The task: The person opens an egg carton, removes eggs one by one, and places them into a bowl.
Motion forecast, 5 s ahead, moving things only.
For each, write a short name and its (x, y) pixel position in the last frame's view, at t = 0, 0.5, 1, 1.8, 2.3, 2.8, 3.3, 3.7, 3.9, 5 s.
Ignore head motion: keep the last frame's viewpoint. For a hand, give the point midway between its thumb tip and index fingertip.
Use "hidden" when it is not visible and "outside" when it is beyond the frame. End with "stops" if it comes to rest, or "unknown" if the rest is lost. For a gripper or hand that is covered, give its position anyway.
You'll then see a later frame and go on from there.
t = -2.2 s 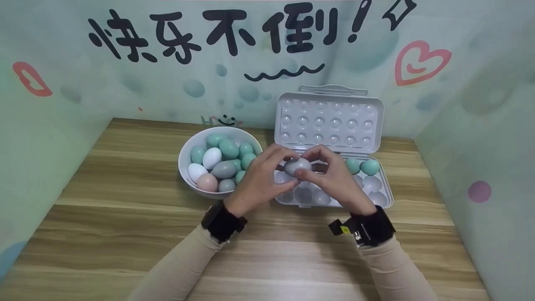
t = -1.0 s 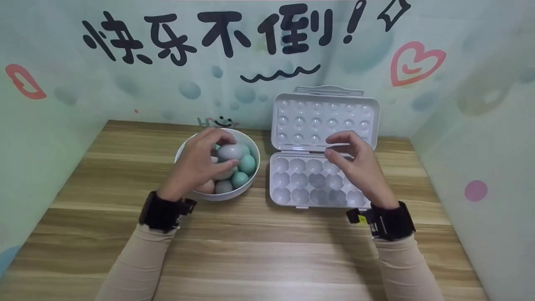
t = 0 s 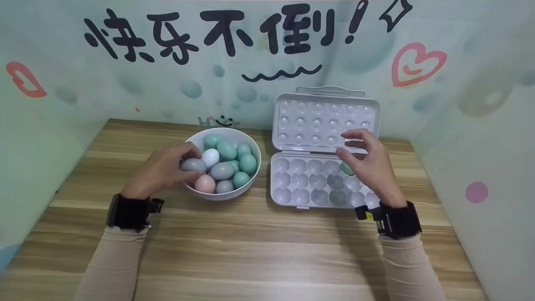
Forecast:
mint green egg: (347, 167) (347, 167) (347, 167) (348, 165) (345, 166) (344, 158) (302, 158) (285, 165) (283, 168) (200, 139)
left hand: (198, 161) (197, 164) (207, 155) (286, 170) (288, 173) (286, 167) (287, 160) (287, 160) (288, 162) (202, 133)
right hand: (339, 137) (342, 138) (346, 136) (344, 159) (342, 164) (339, 153) (303, 150) (288, 157) (286, 159) (308, 146)

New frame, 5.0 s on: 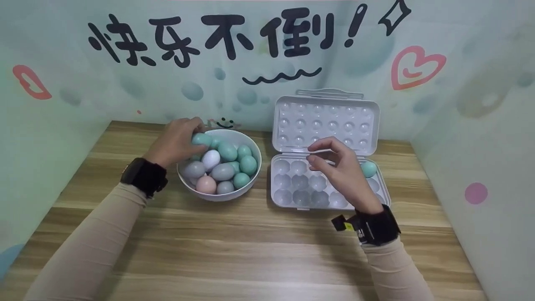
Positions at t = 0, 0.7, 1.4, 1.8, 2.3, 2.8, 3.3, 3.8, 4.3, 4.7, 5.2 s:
mint green egg: (368, 169) (368, 169) (368, 169) (367, 168) (366, 168) (364, 167) (364, 169) (355, 160) (306, 167) (290, 177) (257, 163)
left hand: (204, 135) (206, 139) (208, 138) (213, 134) (258, 146) (289, 176) (292, 179) (288, 168) (291, 167) (293, 172) (261, 159)
right hand: (308, 148) (309, 147) (311, 147) (321, 144) (349, 148) (363, 165) (363, 168) (351, 155) (307, 163) (292, 170) (305, 158)

